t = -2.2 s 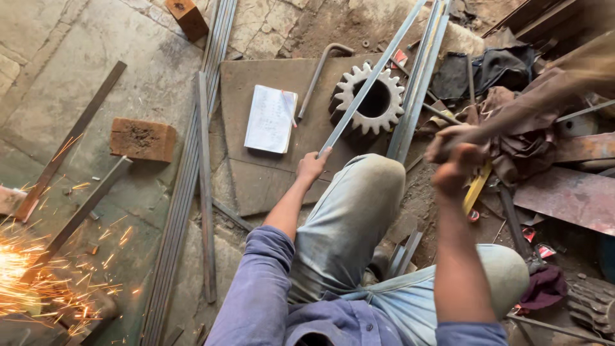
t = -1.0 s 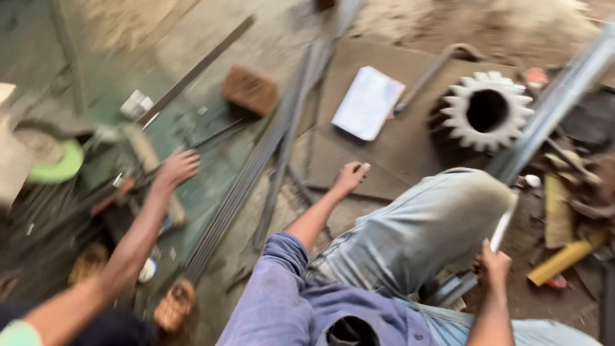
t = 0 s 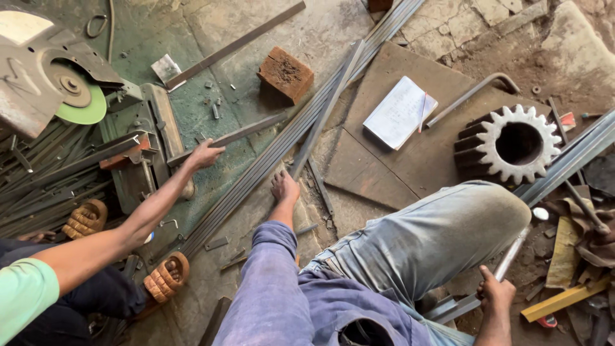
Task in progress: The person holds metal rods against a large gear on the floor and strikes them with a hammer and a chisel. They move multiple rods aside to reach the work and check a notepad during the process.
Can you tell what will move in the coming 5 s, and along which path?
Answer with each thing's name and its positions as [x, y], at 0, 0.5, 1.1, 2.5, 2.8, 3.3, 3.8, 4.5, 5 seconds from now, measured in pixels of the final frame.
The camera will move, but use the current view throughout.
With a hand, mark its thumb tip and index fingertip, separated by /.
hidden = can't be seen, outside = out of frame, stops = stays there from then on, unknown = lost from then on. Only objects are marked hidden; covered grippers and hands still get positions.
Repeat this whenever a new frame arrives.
hammer with a long handle: [513, 253] [513, 252] [519, 256] [520, 258] [521, 271] [519, 276] [515, 281] outside outside
grey steel angle bar: [319, 125] [326, 118] [410, 123] [568, 139] outside outside outside [552, 163] [556, 160]
left hand: [293, 168]/[283, 168] [295, 176]/[290, 173] [359, 191]/[344, 182] [533, 168]/[527, 174] outside outside [574, 177]/[579, 195] [448, 192]/[431, 190] [447, 186]/[422, 182]
right hand: [481, 259]/[486, 272] [482, 261]/[486, 273] [487, 264]/[490, 276] [486, 269]/[490, 281] [486, 279]/[488, 291] [484, 284]/[485, 299] [481, 288]/[483, 303] [603, 329]/[578, 318] outside

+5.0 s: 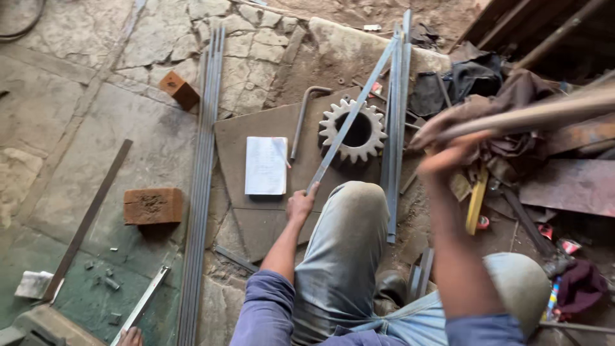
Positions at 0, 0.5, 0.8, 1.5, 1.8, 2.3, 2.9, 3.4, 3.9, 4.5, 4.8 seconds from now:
hammer with a long handle: [538, 116] [368, 169] [378, 163] [378, 156] [374, 152] [374, 155] [561, 174] [392, 146] [386, 154] [381, 148] [379, 145]
grey steel angle bar: [353, 115] [350, 120] [340, 136] [402, 99] [393, 92] [388, 99] [359, 96] [361, 100] [353, 122] [379, 120] [395, 101]
left hand: [317, 184]/[305, 193] [319, 185]/[311, 200] [325, 184]/[326, 189] [409, 143]/[445, 137] [392, 131]/[428, 138] [379, 132]/[417, 146] [332, 171]/[330, 188] [337, 161]/[331, 177] [321, 200]/[315, 208] [379, 160]/[407, 148] [399, 133]/[431, 118]
right hand: [480, 131]/[452, 122] [379, 207]/[381, 207] [385, 207]/[386, 206] [383, 216]/[384, 219] [381, 217]/[382, 220] [387, 216]/[379, 223] [597, 190]/[531, 171] [398, 180]/[397, 201] [396, 204]/[399, 204] [388, 212]/[389, 213] [390, 209]/[392, 213]

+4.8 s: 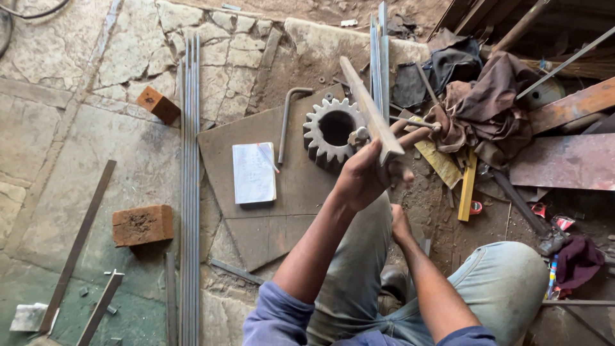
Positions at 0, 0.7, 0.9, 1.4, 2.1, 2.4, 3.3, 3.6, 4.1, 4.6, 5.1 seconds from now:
hammer with a long handle: [363, 146] [358, 146] [383, 155] [508, 102] [364, 159] [375, 157] [406, 152] [521, 139] [354, 142] [364, 165] [368, 167]
grey steel angle bar: [368, 106] [362, 104] [334, 129] [328, 133] [322, 134] [358, 112] [324, 126] [335, 105] [343, 108] [326, 120] [341, 93]
left hand: [374, 138]/[405, 119] [357, 131]/[391, 157] [314, 143]/[338, 154] [309, 210]/[307, 202] [324, 181]/[320, 181] [367, 150]/[374, 141] [312, 188]/[315, 172] [316, 193]/[295, 167] [310, 173]/[308, 169] [317, 201]/[309, 202] [353, 127]/[379, 117]
right hand: [379, 208]/[382, 211] [381, 205]/[378, 212] [411, 193]/[402, 214] [458, 142]/[423, 133] [386, 203]/[383, 208] [384, 203]/[381, 203] [402, 201]/[396, 204] [497, 156]/[476, 154] [369, 177]/[373, 189] [387, 212]/[386, 208] [382, 213]/[379, 212]

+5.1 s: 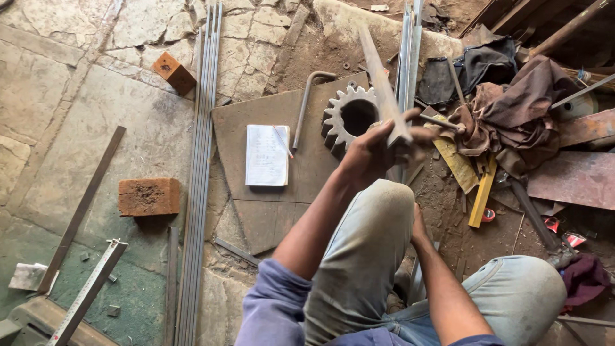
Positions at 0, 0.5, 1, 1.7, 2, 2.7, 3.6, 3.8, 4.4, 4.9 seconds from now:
hammer with a long handle: [388, 160] [391, 163] [394, 166] [472, 178] [476, 150] [487, 72] [392, 127] [379, 135] [417, 114] [474, 82]
grey steel angle bar: [381, 82] [390, 70] [385, 91] [354, 99] [347, 122] [335, 151] [370, 114] [397, 98] [383, 104] [346, 107]
left hand: [389, 120]/[418, 112] [393, 101]/[431, 99] [370, 99]/[398, 112] [327, 161]/[318, 172] [330, 159]/[320, 169] [294, 223]/[286, 236] [368, 135]/[392, 138] [403, 136]/[438, 130] [375, 122]/[409, 124] [321, 171]/[320, 188]
right hand: [397, 208]/[393, 207] [395, 209]/[392, 209] [400, 211]/[395, 212] [395, 200]/[390, 213] [387, 187]/[378, 199] [433, 146]/[420, 158] [392, 197]/[396, 199] [392, 197]/[394, 200] [400, 198]/[395, 207] [446, 152]/[429, 157]

